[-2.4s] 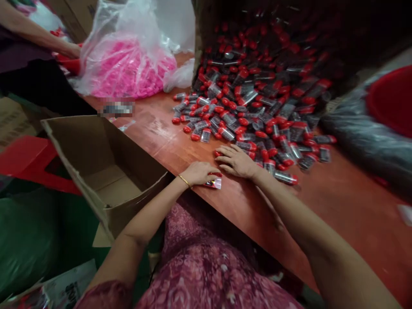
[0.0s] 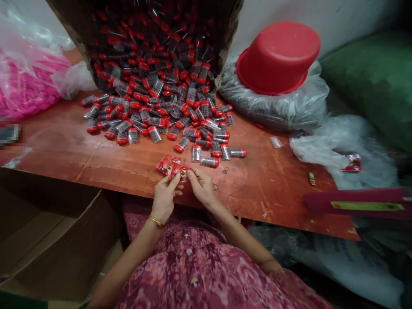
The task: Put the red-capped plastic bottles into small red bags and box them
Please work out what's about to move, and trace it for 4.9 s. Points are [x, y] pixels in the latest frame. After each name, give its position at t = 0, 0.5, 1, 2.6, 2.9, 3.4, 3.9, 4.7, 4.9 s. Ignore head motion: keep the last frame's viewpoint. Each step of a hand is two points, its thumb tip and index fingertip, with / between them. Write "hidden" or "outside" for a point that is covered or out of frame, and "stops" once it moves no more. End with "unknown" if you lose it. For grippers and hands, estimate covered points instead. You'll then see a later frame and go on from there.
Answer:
red-capped plastic bottle: [209, 161] [215, 172] [212, 169] [196, 177] [190, 175] [176, 177] [108, 159] [103, 164] [103, 164]
red-capped plastic bottle: [196, 153] [196, 153] [196, 153] [196, 153] [196, 153] [196, 153] [197, 152] [202, 162] [202, 163]
small red printed bag: [178, 173] [183, 172] [183, 172] [180, 168] [177, 166] [171, 171] [108, 158] [103, 164] [103, 164]
left hand: [184, 173]/[181, 175] [185, 169]/[181, 173] [186, 166]/[183, 175] [187, 170]/[190, 173] [186, 169]/[186, 170] [179, 171]/[181, 171] [122, 159]/[120, 165] [169, 165]/[168, 165] [171, 163]/[170, 161]
right hand: [192, 169]/[188, 177] [214, 177]/[218, 170] [212, 170]/[213, 169] [192, 177]/[193, 174] [188, 177]/[189, 173] [183, 185]/[183, 175] [193, 153]/[200, 148] [201, 166]/[203, 156] [189, 168]/[188, 163]

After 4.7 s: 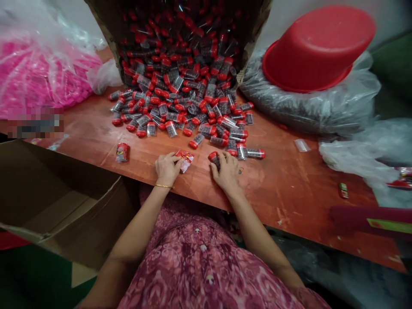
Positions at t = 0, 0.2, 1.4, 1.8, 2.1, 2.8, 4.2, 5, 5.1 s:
red-capped plastic bottle: [215, 160] [216, 160] [218, 163] [218, 177] [216, 179] [215, 181] [199, 173] [184, 161] [175, 161]
small red printed bag: hidden [184, 159] [195, 159] [204, 163] [198, 165] [202, 169] [193, 164] [181, 159] [174, 160]
left hand: [182, 160]/[181, 159] [184, 157]/[184, 155] [200, 158]/[195, 163] [208, 162]/[203, 171] [204, 160]/[198, 168] [203, 163]/[201, 173] [207, 167]/[207, 172] [195, 163]/[194, 169] [185, 162]/[187, 165]
right hand: [214, 164]/[217, 153] [202, 163]/[201, 159] [218, 166]/[221, 164] [225, 178]/[218, 184] [223, 179]/[215, 184] [219, 179]/[215, 188] [207, 172]/[205, 182] [190, 168]/[192, 172] [181, 167]/[190, 174]

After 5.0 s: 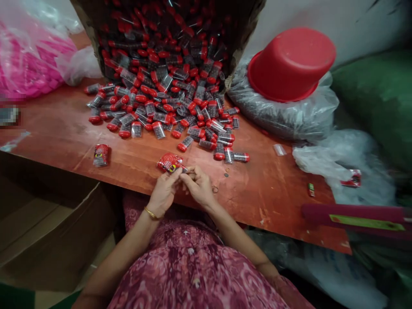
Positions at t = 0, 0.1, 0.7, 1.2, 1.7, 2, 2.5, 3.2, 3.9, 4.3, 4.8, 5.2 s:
red-capped plastic bottle: [174, 167] [165, 166] [73, 156] stops
red-capped plastic bottle: [220, 151] [220, 151] [212, 160] [211, 163] [204, 165] [204, 163] [198, 177] [194, 184] [196, 189] [198, 189] [196, 187] [195, 183]
small red printed bag: [171, 164] [164, 164] [73, 156] stops
small red printed bag: hidden hidden hidden hidden [176, 160] [182, 160] [175, 164] [180, 169] [181, 171] [181, 171] [184, 173] [188, 172]
left hand: [185, 168]/[184, 174] [175, 166]/[177, 170] [166, 160]/[162, 156] [172, 164]/[173, 162] [182, 163]/[183, 161] [182, 162]/[177, 155] [183, 160]/[179, 167] [187, 162]/[184, 171] [188, 163]/[185, 173] [188, 166]/[185, 176] [189, 171]/[184, 181] [197, 179]/[193, 179]
right hand: [180, 173]/[182, 177] [170, 173]/[180, 179] [207, 167]/[215, 161] [216, 166]/[205, 158] [190, 168]/[196, 166] [190, 161]/[194, 166] [201, 173]/[193, 172] [191, 189]/[191, 176] [201, 183]/[195, 190] [201, 180]/[197, 190] stops

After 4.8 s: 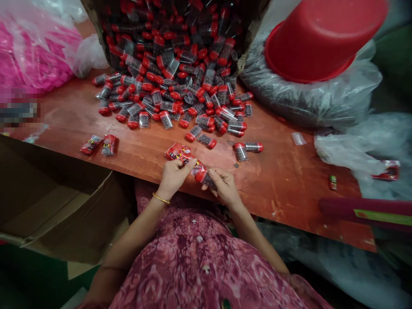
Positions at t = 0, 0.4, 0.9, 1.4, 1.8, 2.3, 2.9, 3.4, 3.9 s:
red-capped plastic bottle: [204, 176] [203, 172] [200, 170] [178, 155] [110, 149] stops
red-capped plastic bottle: [207, 141] [207, 141] [207, 141] [207, 141] [207, 145] [213, 157] [210, 153] [215, 154] [210, 165]
small red printed bag: [191, 162] [196, 161] [194, 163] [176, 153] [110, 149] stops
small red printed bag: hidden hidden hidden hidden hidden hidden [179, 147] [192, 151] [185, 156]
left hand: [197, 160]/[192, 171] [205, 168]/[201, 169] [206, 168]/[201, 178] [192, 159]/[189, 164] [109, 145]/[124, 143] unknown
right hand: [209, 170]/[203, 178] [211, 168]/[205, 178] [210, 162]/[204, 173] [189, 162]/[190, 163] [213, 148]/[208, 139] [211, 154]/[220, 152] [209, 159]/[211, 153] [198, 154]/[204, 151] [205, 171]/[206, 157]

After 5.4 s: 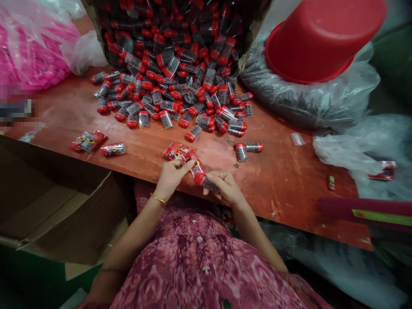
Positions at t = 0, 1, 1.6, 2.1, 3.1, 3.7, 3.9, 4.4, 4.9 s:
red-capped plastic bottle: [207, 182] [200, 172] [198, 169] [195, 170] [192, 167] [166, 160] [120, 150] [107, 147] [107, 147]
red-capped plastic bottle: [241, 152] [241, 152] [241, 152] [241, 152] [241, 152] [241, 152] [238, 151] [232, 151] [231, 152]
small red printed bag: [194, 164] [193, 162] [189, 160] [181, 163] [183, 162] [164, 159] [120, 150] [107, 147] [107, 147]
left hand: [197, 161]/[193, 169] [200, 165]/[201, 171] [197, 167]/[198, 172] [194, 163]/[194, 164] [194, 162]/[198, 167] [172, 158]/[177, 163] [124, 148]/[133, 149] [165, 148]/[162, 148] [177, 152]/[177, 152]
right hand: [205, 174]/[203, 186] [204, 168]/[201, 182] [202, 175]/[200, 173] [198, 175]/[194, 173] [194, 172]/[193, 175] [169, 169]/[184, 171] [212, 149]/[221, 149] [230, 155]/[234, 147] [232, 158]/[230, 150]

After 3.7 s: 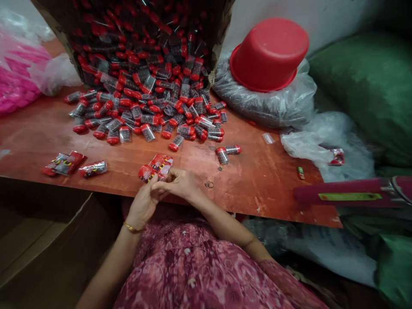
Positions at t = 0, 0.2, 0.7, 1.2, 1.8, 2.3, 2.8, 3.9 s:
red-capped plastic bottle: [149, 174] [100, 170] [86, 169] stops
red-capped plastic bottle: [222, 155] [220, 156] [214, 156] [213, 158] [200, 162] [195, 179] [192, 185] [190, 192]
small red printed bag: [148, 173] [100, 170] [86, 169] stops
small red printed bag: hidden hidden hidden [161, 163] [176, 163] [170, 166] [175, 171] [172, 175]
left hand: [157, 171]/[162, 175] [106, 167]/[116, 167] [149, 162]/[146, 162] [162, 164]/[162, 164] [176, 166]/[173, 165] [175, 163]/[172, 172] [180, 168]/[180, 174] [175, 168]/[176, 176]
right hand: [154, 183]/[171, 182] [195, 157]/[204, 156] [213, 161]/[216, 153] [215, 163]/[213, 156] [182, 162]/[187, 166] [193, 179]/[192, 176] [192, 179]/[193, 189] [189, 188]/[190, 196]

